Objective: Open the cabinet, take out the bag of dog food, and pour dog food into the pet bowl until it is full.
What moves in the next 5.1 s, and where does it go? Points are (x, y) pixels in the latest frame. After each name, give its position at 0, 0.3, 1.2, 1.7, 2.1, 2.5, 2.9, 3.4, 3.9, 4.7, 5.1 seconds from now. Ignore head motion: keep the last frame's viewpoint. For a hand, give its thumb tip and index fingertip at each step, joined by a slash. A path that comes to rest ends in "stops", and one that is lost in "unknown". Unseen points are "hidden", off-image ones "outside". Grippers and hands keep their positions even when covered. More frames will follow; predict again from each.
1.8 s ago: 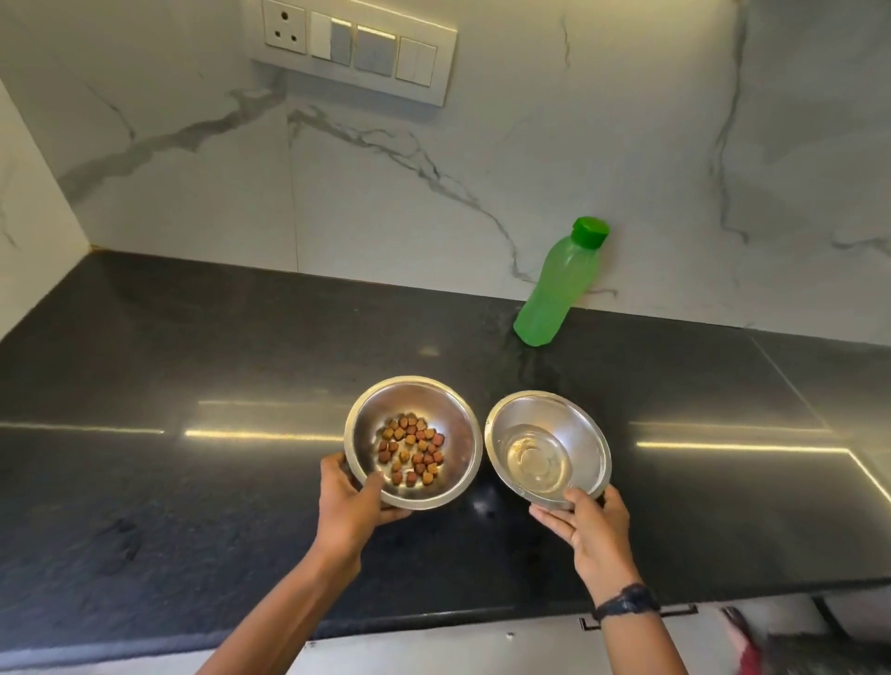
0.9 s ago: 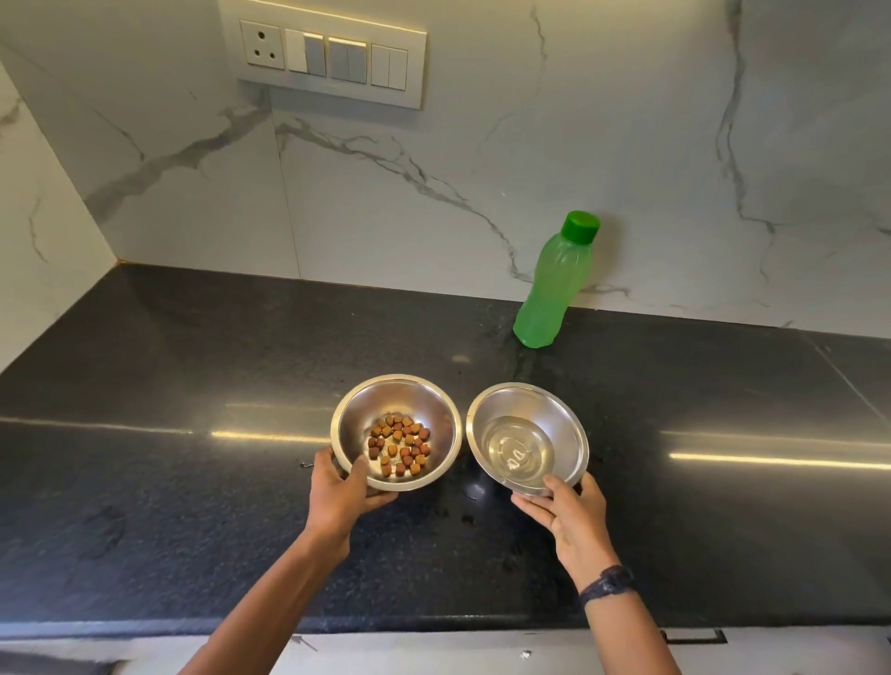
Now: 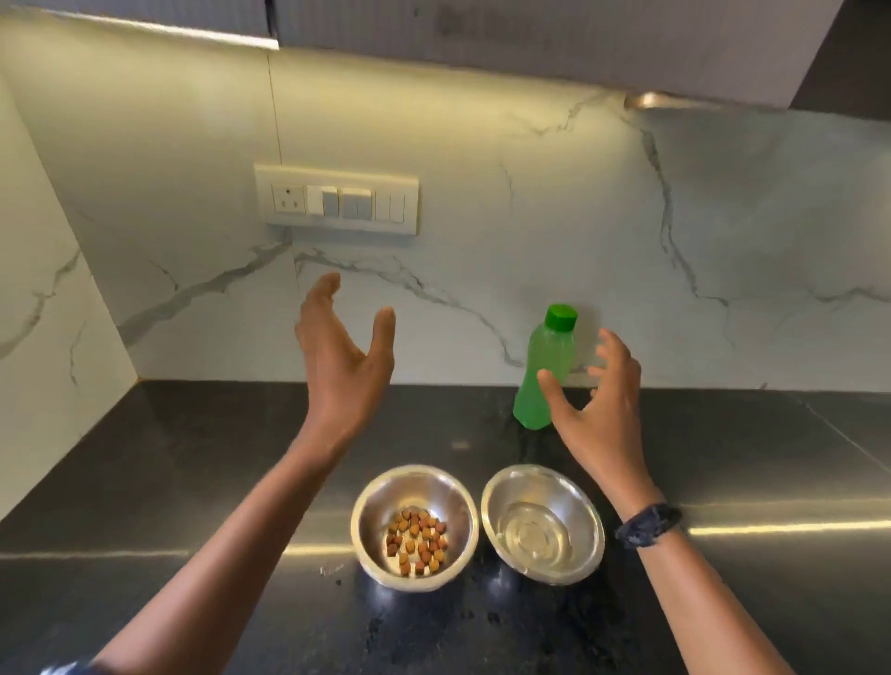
brown cabinet door with paper sheet: (557, 39) (557, 39) outside hidden hidden hidden outside outside outside outside hidden
yellow Pedigree dog food bag: hidden hidden hidden outside outside outside outside outside outside outside (232, 476)
left hand: (385, 309)/(335, 273) outside outside unknown
right hand: (543, 377)/(598, 331) (524, 147)/(611, 42) (492, 7)/outside (581, 56)/outside unknown

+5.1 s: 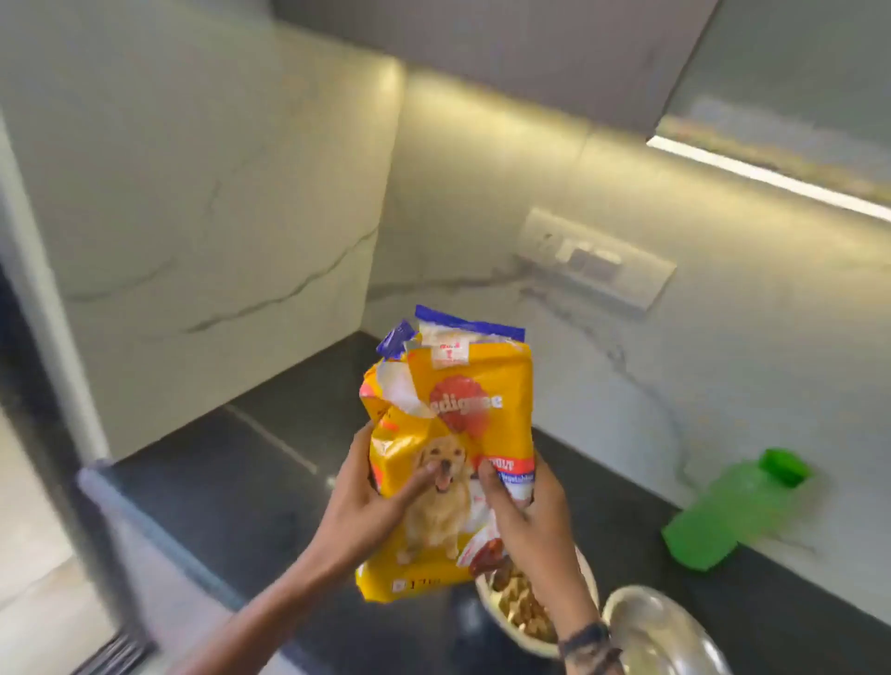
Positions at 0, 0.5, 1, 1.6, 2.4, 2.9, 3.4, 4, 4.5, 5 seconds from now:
yellow Pedigree dog food bag: (445, 457) (383, 427) (398, 426) (402, 416) (433, 391) (599, 549) outside outside outside outside
left hand: (442, 468)/(407, 422) (383, 462)/(340, 400) (380, 410)/(391, 417) (385, 414)/(377, 406) (389, 343)/(388, 358) (543, 492)/(569, 522) (599, 649)/(628, 659) (569, 651)/outside (593, 646)/outside (616, 640)/(662, 671)
right hand: (481, 467)/(483, 458) (422, 435)/(457, 413) (384, 470)/(410, 415) (350, 449)/(455, 417) (474, 375)/(473, 376) (607, 459)/(616, 450) (628, 589)/(643, 566) (621, 590)/(630, 575) (568, 584)/(595, 545) (562, 582)/(581, 544)

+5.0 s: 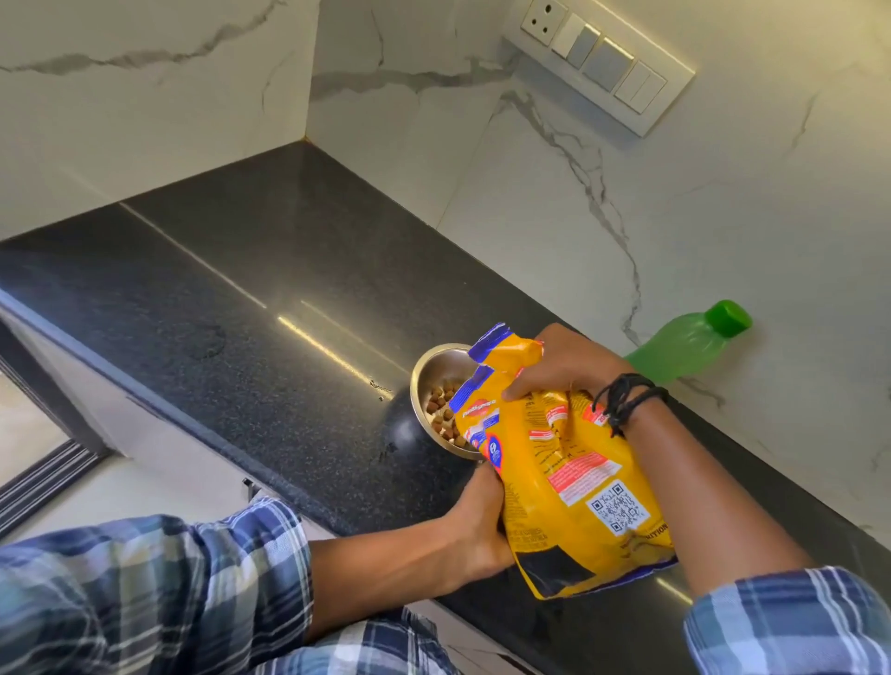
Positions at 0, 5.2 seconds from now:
yellow Pedigree dog food bag: (564, 470) (582, 468)
right hand: (498, 395)/(523, 367) (531, 380)/(547, 374)

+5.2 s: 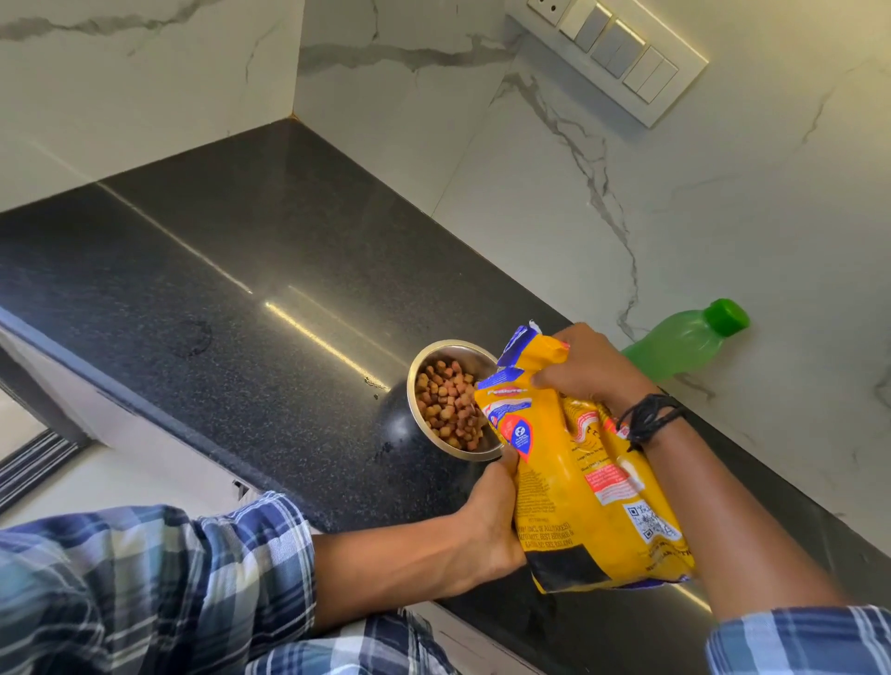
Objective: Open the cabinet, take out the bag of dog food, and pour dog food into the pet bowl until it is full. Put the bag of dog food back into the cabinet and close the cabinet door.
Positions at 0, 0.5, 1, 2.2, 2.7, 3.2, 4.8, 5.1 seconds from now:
yellow Pedigree dog food bag: (582, 473) (582, 477) (591, 484) (583, 462) (586, 475) (575, 498) (322, 238) (300, 264)
right hand: (532, 382)/(548, 376) (503, 391)/(528, 375) (520, 401)/(538, 381) (522, 378)/(545, 360) (526, 381)/(547, 373) (592, 392)/(601, 401) (313, 306)/(313, 275) (346, 340)/(389, 273)

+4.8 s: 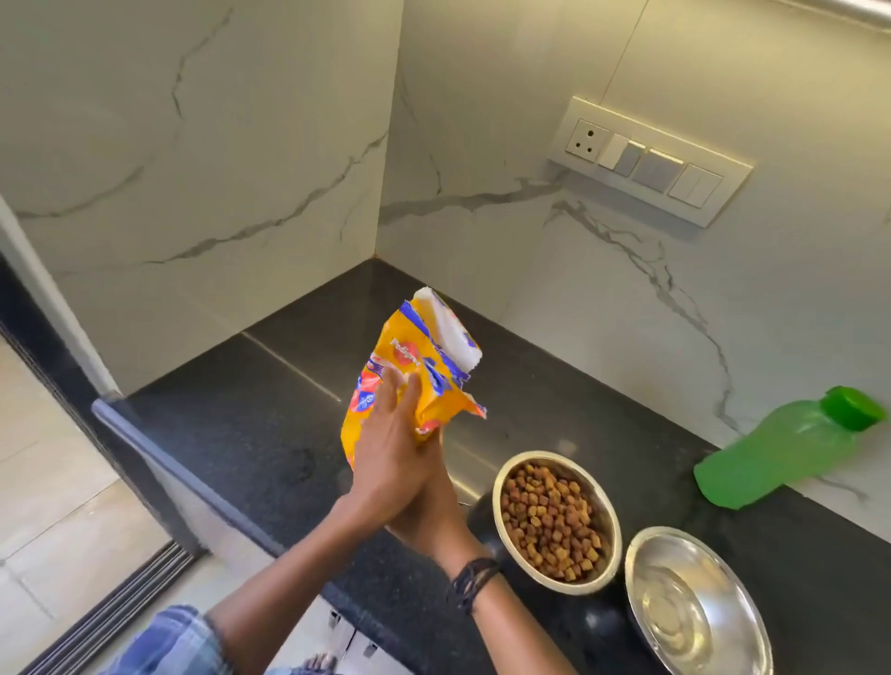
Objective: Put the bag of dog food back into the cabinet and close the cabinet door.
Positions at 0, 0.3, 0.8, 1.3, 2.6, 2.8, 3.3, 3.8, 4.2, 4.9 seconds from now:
yellow Pedigree dog food bag: (408, 379) (391, 406) (761, 98) hidden outside outside outside outside outside hidden
left hand: (450, 424)/(421, 373) (386, 352)/(382, 376) outside unknown
right hand: (402, 440)/(400, 409) (432, 470)/(467, 398) (777, 258)/(740, 172) unknown

